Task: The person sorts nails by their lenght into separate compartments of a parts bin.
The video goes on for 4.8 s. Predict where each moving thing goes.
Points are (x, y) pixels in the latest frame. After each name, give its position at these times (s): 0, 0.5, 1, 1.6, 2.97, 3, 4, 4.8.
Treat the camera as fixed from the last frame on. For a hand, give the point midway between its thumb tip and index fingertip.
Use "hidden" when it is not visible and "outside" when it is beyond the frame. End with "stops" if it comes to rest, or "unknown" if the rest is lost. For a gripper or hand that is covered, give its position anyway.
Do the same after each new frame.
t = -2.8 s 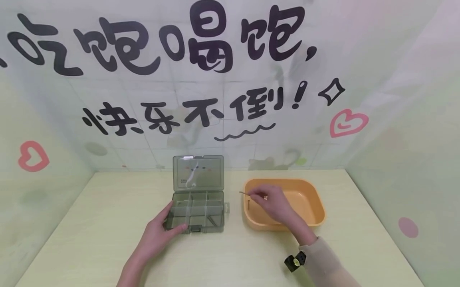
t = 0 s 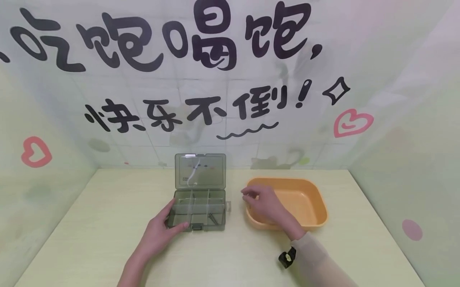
right hand: (236, 196) (249, 190) (257, 189) (260, 192) (259, 195) (259, 195) (260, 193) (252, 194)

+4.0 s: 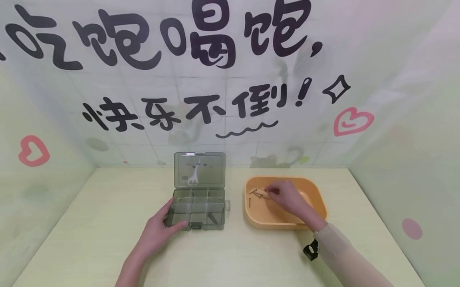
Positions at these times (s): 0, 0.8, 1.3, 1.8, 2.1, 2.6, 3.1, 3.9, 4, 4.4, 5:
long dark nail: (262, 190) (255, 191) (236, 200) (216, 205) (214, 209) (215, 211) (216, 216) stops
right hand: (259, 192) (251, 193) (233, 201) (213, 208) (211, 210) (209, 210) (219, 200) (242, 188) (245, 187) (257, 188) (258, 195)

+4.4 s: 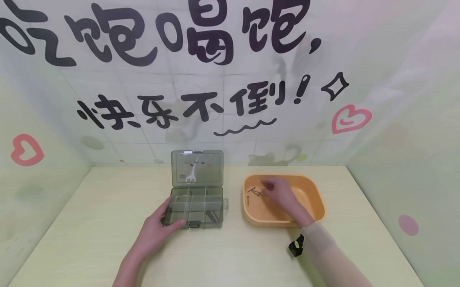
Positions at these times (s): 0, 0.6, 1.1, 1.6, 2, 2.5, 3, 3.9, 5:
short dark nail: (262, 195) (262, 195) (261, 194) (261, 194) (260, 193) (258, 189) (252, 186) (217, 194) (192, 210)
right hand: (255, 187) (256, 193) (256, 194) (255, 194) (254, 194) (253, 190) (246, 186) (212, 196) (186, 209)

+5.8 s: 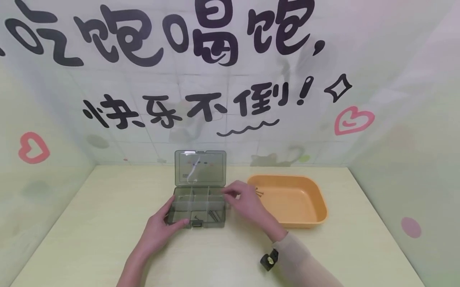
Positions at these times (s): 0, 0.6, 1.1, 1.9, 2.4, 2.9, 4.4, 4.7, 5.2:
short dark nail: (259, 192) (259, 192) (259, 192) (259, 192) (259, 190) (259, 191) (226, 192) (212, 199) (198, 207)
right hand: (216, 194) (244, 184) (254, 187) (255, 191) (255, 192) (254, 192) (221, 194) (208, 200) (195, 208)

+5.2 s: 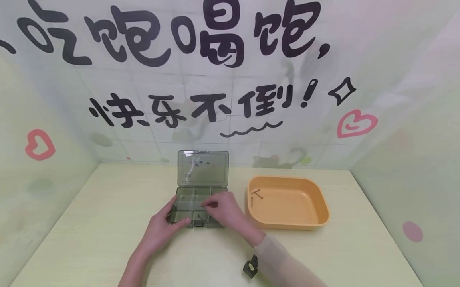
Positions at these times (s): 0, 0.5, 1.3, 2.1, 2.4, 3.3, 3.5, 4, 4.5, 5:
right hand: (198, 207) (195, 207) (214, 197) (251, 189) (252, 191) (254, 196) (254, 196) (254, 196) (254, 195) (252, 191)

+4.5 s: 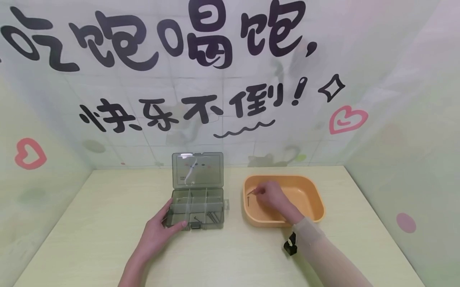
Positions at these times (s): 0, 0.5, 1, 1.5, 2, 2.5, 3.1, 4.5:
short dark nail: (254, 193) (252, 189) (239, 186) (223, 189) (212, 193) (197, 206) (195, 208) hidden
right hand: (249, 195) (247, 191) (235, 188) (219, 191) (209, 195) (192, 208) (190, 209) (236, 190)

